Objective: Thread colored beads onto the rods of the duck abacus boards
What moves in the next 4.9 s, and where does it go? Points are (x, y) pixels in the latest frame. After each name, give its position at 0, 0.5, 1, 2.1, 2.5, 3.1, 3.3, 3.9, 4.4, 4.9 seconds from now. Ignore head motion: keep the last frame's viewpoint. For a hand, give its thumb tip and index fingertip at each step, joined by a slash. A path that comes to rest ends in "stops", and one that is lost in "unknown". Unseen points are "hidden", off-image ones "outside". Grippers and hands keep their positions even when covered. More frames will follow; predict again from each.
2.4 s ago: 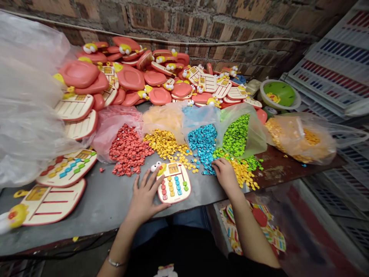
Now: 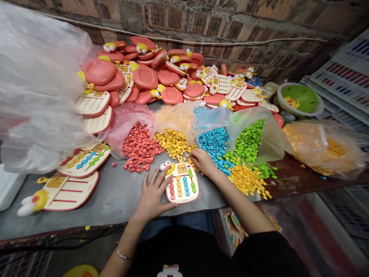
right hand: (191, 156)/(188, 158) (192, 157)/(189, 159) (209, 185)/(202, 184) (188, 166)/(189, 168) (190, 167)/(189, 164) (189, 164)/(190, 165) (190, 168)/(191, 165) unknown

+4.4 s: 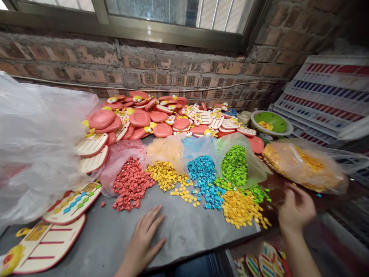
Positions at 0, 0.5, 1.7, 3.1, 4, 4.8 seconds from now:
duck abacus board: (200, 130) (199, 130) (165, 219) (174, 220) stops
left hand: (161, 234)/(165, 217) (160, 232)/(164, 216) (151, 232)/(154, 220) (166, 242)/(158, 208) stops
right hand: (291, 190)/(289, 187) (200, 130)/(203, 131) unknown

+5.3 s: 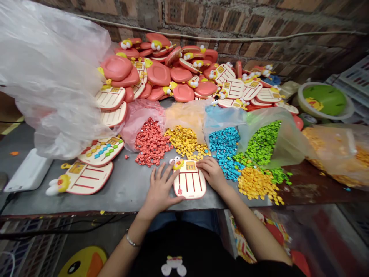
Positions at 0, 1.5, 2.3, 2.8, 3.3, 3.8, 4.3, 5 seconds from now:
right hand: (198, 168)/(195, 169) (191, 157)/(189, 157) (196, 174)/(194, 176) (175, 159)/(174, 160) (180, 154)/(178, 155) (197, 166)/(195, 168) (179, 175)/(175, 168) (201, 159)/(198, 161)

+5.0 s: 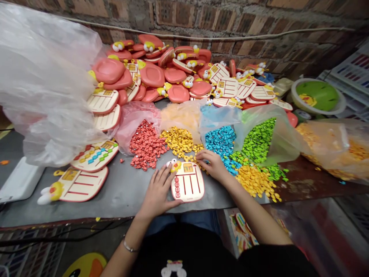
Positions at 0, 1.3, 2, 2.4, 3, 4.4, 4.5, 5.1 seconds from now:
left hand: (181, 199)/(177, 171) (181, 199)/(177, 174) (181, 200)/(177, 174) (180, 200)/(177, 174) (181, 200)/(183, 178) (179, 201)/(182, 175) (179, 201)/(181, 175) (181, 202)/(185, 180)
right hand: (197, 160)/(195, 162) (189, 151)/(186, 152) (197, 176)/(193, 179) (184, 179)/(180, 181) (189, 152)/(185, 153) (181, 176)/(179, 173) (179, 179)/(177, 177) (193, 156)/(190, 158)

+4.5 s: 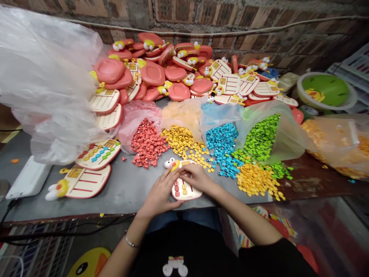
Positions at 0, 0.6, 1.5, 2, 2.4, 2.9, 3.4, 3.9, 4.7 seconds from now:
right hand: (179, 177)/(178, 175) (194, 154)/(191, 156) (197, 172)/(196, 175) (192, 168)/(192, 169) (210, 145)/(206, 144) (196, 166)/(194, 168) (196, 173)/(190, 174) (189, 177)/(184, 178) (212, 163)/(208, 165)

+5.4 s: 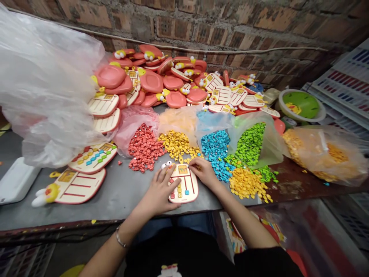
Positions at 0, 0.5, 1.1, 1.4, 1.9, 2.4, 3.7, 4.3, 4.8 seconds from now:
left hand: (178, 203)/(181, 180) (178, 202)/(179, 171) (176, 200)/(179, 169) (175, 200)/(180, 171) (176, 199)/(179, 170) (179, 202)/(179, 170) (182, 204)/(184, 173) unknown
right hand: (190, 166)/(189, 168) (191, 164)/(188, 165) (185, 173)/(181, 172) (186, 174)/(182, 173) (204, 165)/(200, 164) (200, 165)/(196, 166) (209, 166)/(205, 165) (205, 166)/(202, 163) (189, 166)/(186, 166)

